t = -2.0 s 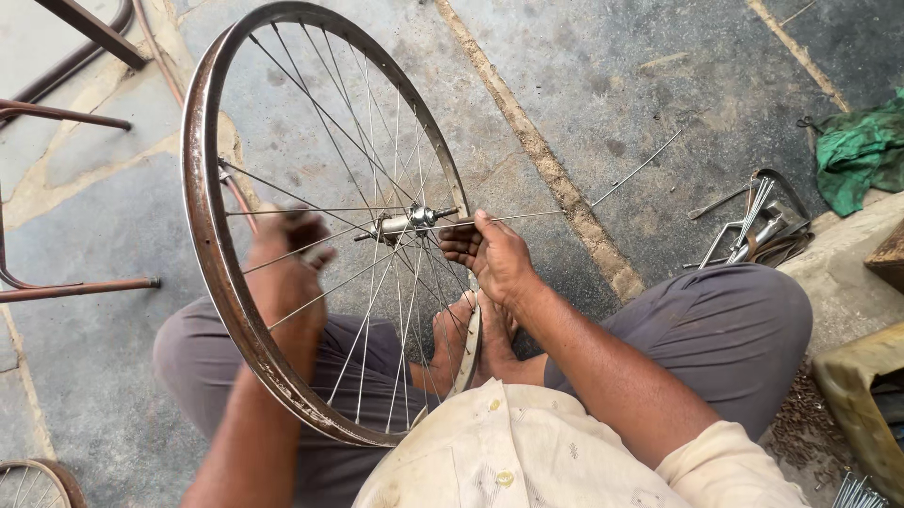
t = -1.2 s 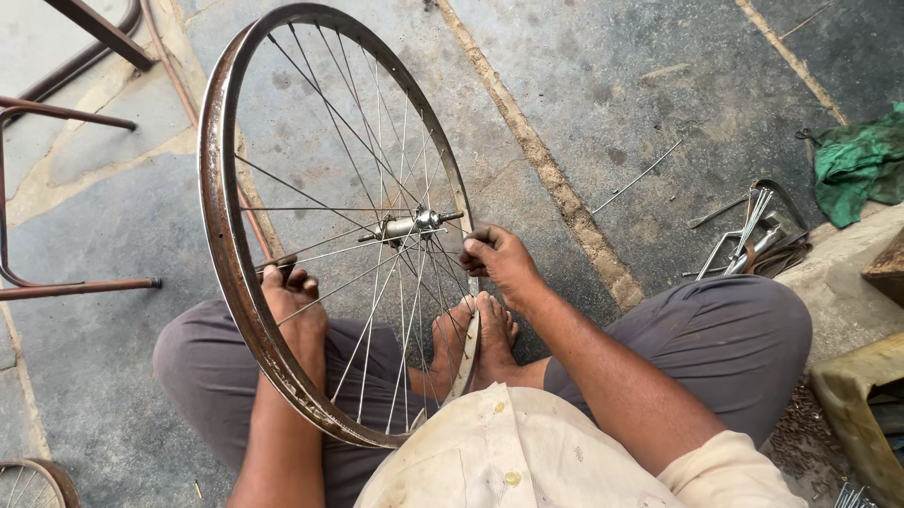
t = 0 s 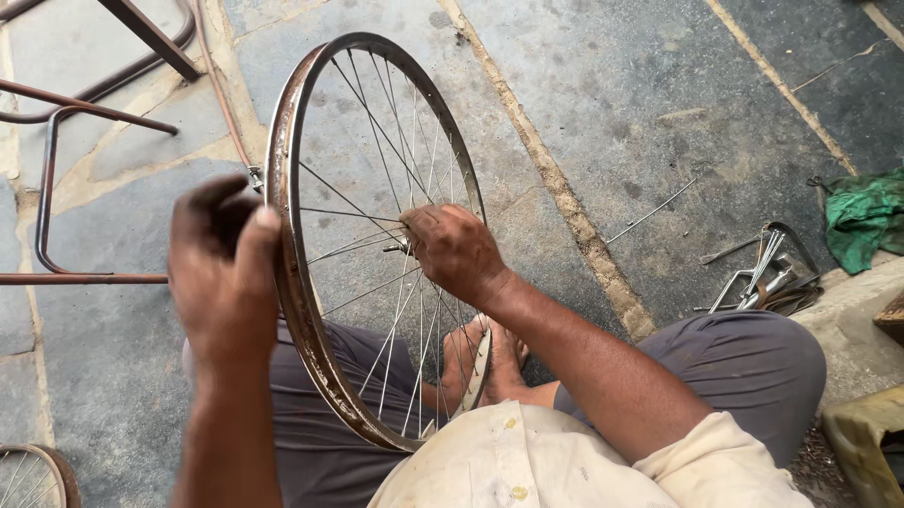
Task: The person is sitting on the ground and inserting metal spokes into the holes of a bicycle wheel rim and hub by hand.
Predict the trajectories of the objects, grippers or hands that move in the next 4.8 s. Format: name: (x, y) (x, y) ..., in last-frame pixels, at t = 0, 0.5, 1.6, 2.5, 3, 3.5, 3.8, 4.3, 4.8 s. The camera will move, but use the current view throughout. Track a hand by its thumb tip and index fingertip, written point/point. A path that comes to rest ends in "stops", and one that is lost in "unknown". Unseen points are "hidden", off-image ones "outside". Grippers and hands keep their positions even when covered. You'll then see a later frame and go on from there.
rusty spoked bicycle wheel: (381, 240) (400, 241) (439, 218) (485, 111) (523, 142) (499, 204) (490, 210) (500, 217) (499, 206)
thin metal spoke: (353, 216) (391, 168) hidden (478, 135) hidden hidden hidden hidden hidden
small spoke nipple: hidden hidden hidden hidden (607, 129) (532, 122) (522, 133) hidden hidden
left hand: (275, 218)/(253, 191) (324, 163)/(359, 115) (392, 203)/(415, 153) (462, 144)/(447, 109) (526, 142)/(523, 111) (538, 195)/(544, 142) (536, 197)/(540, 138) (521, 185)/(550, 170) (529, 175)/(552, 152)
right hand: (411, 220)/(412, 212) (418, 209)/(415, 205) (579, 227)/(577, 208) (628, 219)/(631, 216) (609, 136)/(613, 127) (536, 122)/(546, 101) (528, 136)/(539, 115) (539, 183)/(541, 156) (541, 186)/(527, 161)

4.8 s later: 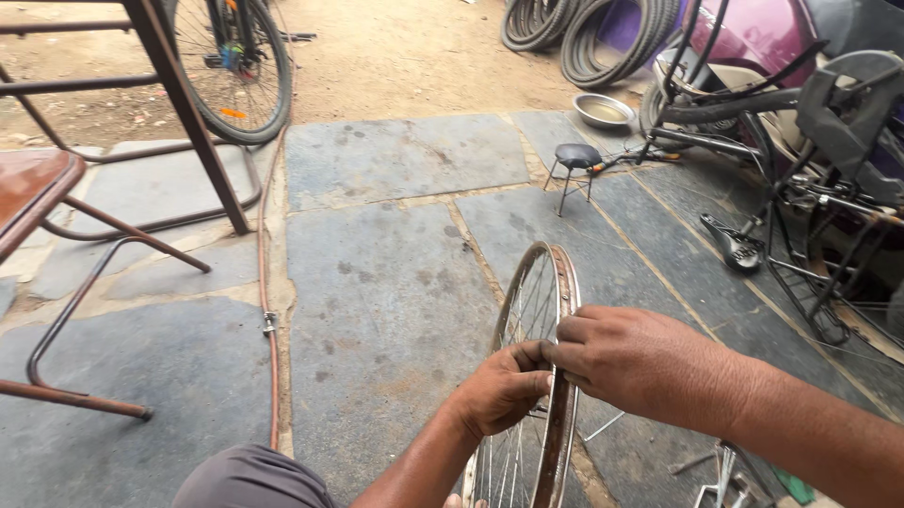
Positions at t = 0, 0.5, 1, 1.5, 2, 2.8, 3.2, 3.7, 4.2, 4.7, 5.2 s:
rusty spoked bicycle wheel: (525, 395) (530, 380) (538, 380) (521, 389) (521, 347) (492, 414) (495, 420) (485, 386) (482, 377) (458, 367) (460, 366)
round metal spoke wrench: hidden hidden hidden hidden hidden hidden hidden outside (539, 402) (462, 383) (444, 388)
left hand: (554, 376)/(567, 360) (554, 371)/(571, 358) (556, 370)/(564, 360) (514, 366)/(525, 364) (531, 449)/(549, 445) outside/(496, 490) (502, 487)/(522, 505) (483, 453)/(497, 460) (428, 370)/(433, 354) (411, 371)/(420, 359) (414, 371)/(419, 353)
right hand: (572, 388)/(562, 367) (570, 386)/(565, 365) (573, 388)/(575, 366) (547, 379)/(549, 369) (579, 430)/(586, 415) outside outside outside (522, 421)/(540, 401) (444, 405)/(462, 385) (439, 413)/(447, 381)

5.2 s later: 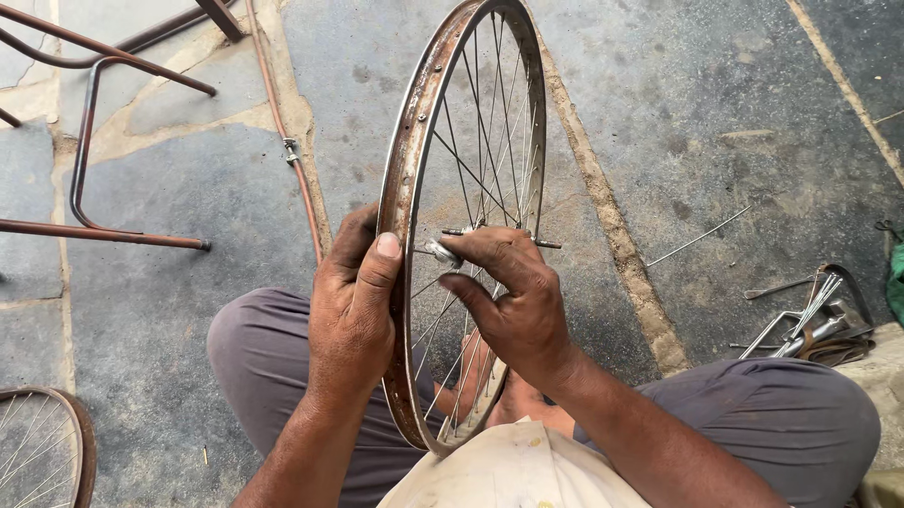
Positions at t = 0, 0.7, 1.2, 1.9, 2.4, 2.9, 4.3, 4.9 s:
rusty spoked bicycle wheel: (463, 226) (465, 231) (461, 241) (490, 254) (505, 264) (535, 272) (481, 280) (480, 280)
round metal spoke wrench: (445, 254) (430, 249) (437, 246) (487, 261) hidden hidden (495, 256) (494, 262)
left hand: (389, 241)/(405, 209) (390, 242)/(404, 204) (397, 240)/(412, 199) (446, 239)/(462, 189) (484, 242)/(488, 188) (525, 225)/(528, 173) (475, 324)/(455, 269) (476, 324)/(457, 271)
right hand: (439, 287)/(448, 244) (415, 275)/(445, 237) (424, 276)/(452, 248) (461, 246)/(467, 219) (478, 249)/(495, 214) (511, 221)/(527, 188) (467, 240)/(500, 211) (487, 230)/(470, 220)

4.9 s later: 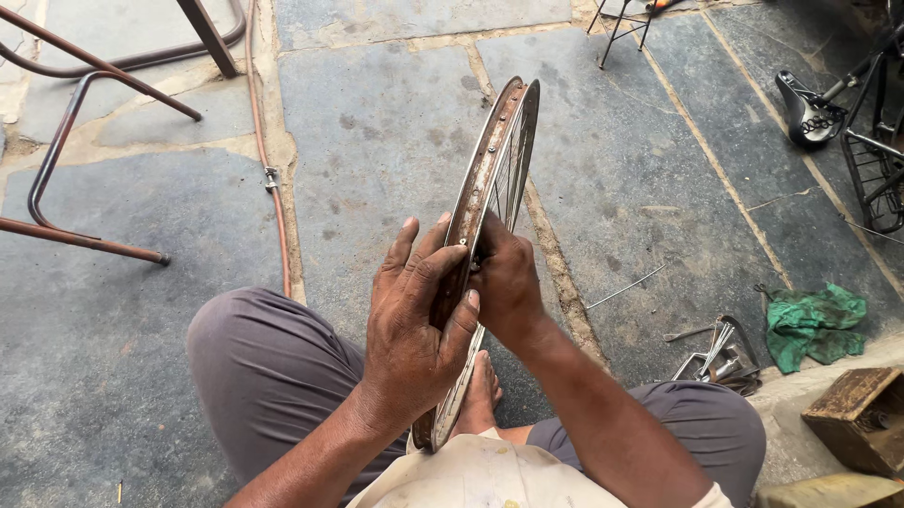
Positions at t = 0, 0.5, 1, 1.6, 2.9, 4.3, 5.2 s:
rusty spoked bicycle wheel: (476, 261) (473, 259) (476, 264) (472, 265) (479, 267) (497, 268) (493, 260)
round metal spoke wrench: (476, 265) (475, 263) (479, 263) (485, 262) (488, 264) (522, 264) hidden
left hand: (470, 298)/(459, 252) (465, 299)/(454, 252) (471, 305)/(461, 258) (469, 304)/(443, 248) (483, 294)/(473, 253) (506, 298)/(472, 225) (488, 286)/(484, 233)
right hand: (473, 237)/(459, 230) (443, 261)/(452, 232) (467, 243)/(475, 221) (463, 250)/(486, 230) (480, 269)/(465, 244) (491, 238)/(514, 237) (467, 231)/(468, 215)

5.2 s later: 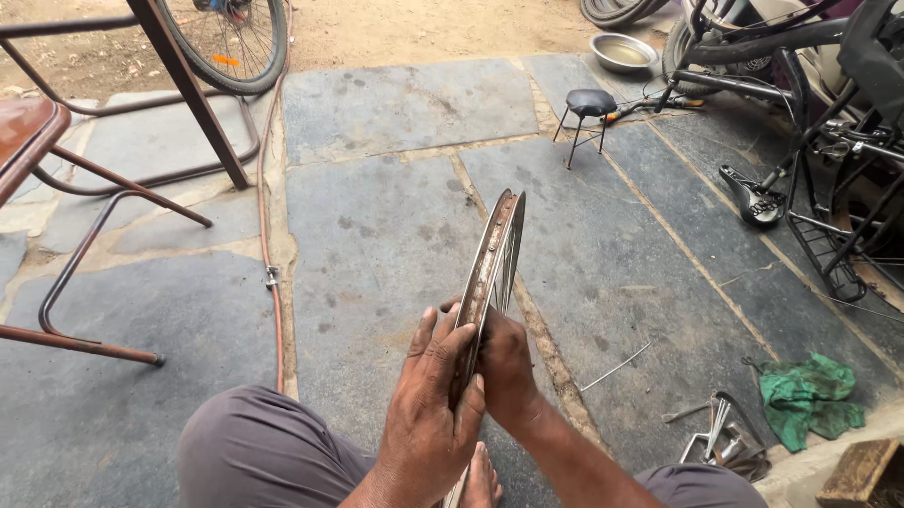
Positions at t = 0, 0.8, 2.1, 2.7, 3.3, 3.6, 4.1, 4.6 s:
rusty spoked bicycle wheel: (476, 353) (478, 361) (432, 319) (413, 336) stops
thin metal spoke: (616, 367) (616, 367) (625, 354) (563, 322) (528, 345) (535, 337) (546, 336) (536, 361)
round metal spoke wrench: hidden (472, 328) (596, 460) stops
left hand: (472, 378)/(466, 329) (477, 358)/(445, 288) (375, 338)/(360, 300) (343, 323)/(335, 286) (323, 323)/(313, 290) (326, 320)/(315, 289) (337, 341)/(316, 312) (339, 424)/(317, 360)
right hand: (452, 327)/(453, 311) (476, 334)/(468, 315) (582, 369)/(572, 355) (621, 317)/(620, 307) (571, 339)/(567, 330) (562, 331)/(568, 322) (557, 331)/(550, 327) (527, 345)/(518, 347)

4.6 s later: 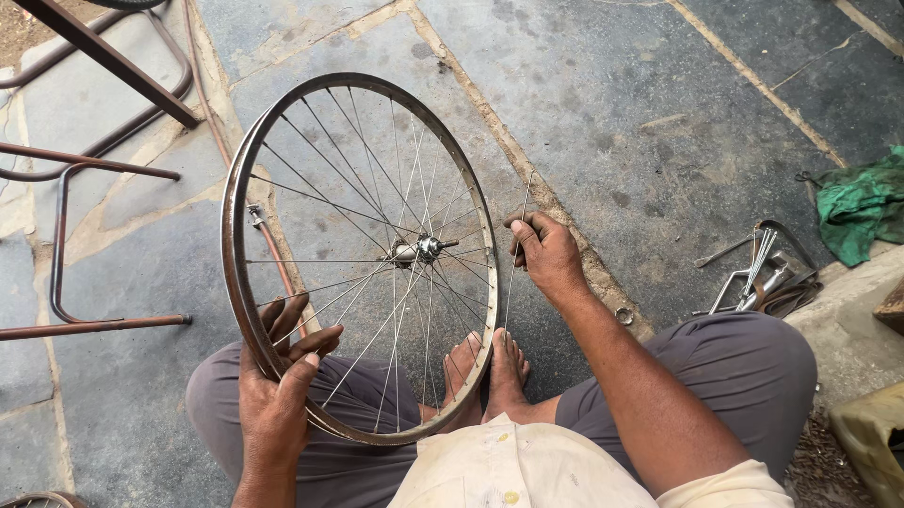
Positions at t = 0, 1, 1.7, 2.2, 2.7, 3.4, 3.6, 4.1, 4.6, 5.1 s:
rusty spoked bicycle wheel: (367, 257) (412, 219) (387, 262) (353, 276) (355, 274) (359, 268) (364, 266) (372, 264) (371, 264) (377, 268)
thin metal spoke: (517, 247) (510, 249) (519, 246) (504, 246) (506, 251) (482, 253) (474, 250) (444, 254) (319, 244) (323, 215)
left hand: (313, 362)/(275, 304) (263, 313)/(258, 250) (319, 320)/(285, 243) (293, 374)/(246, 315) (295, 371)/(248, 312) (291, 358)/(259, 299) (255, 314)/(293, 286) (379, 253)/(370, 261) (245, 217)/(248, 210) (257, 200)/(266, 191)
right hand: (516, 226)/(508, 229) (523, 226)/(505, 237) (515, 238)/(509, 250) (524, 233)/(526, 234) (528, 240)/(530, 241) (513, 241)/(499, 248) (503, 238)/(490, 244) (446, 257)/(442, 243) (451, 255)/(449, 248) (381, 208)/(387, 199)

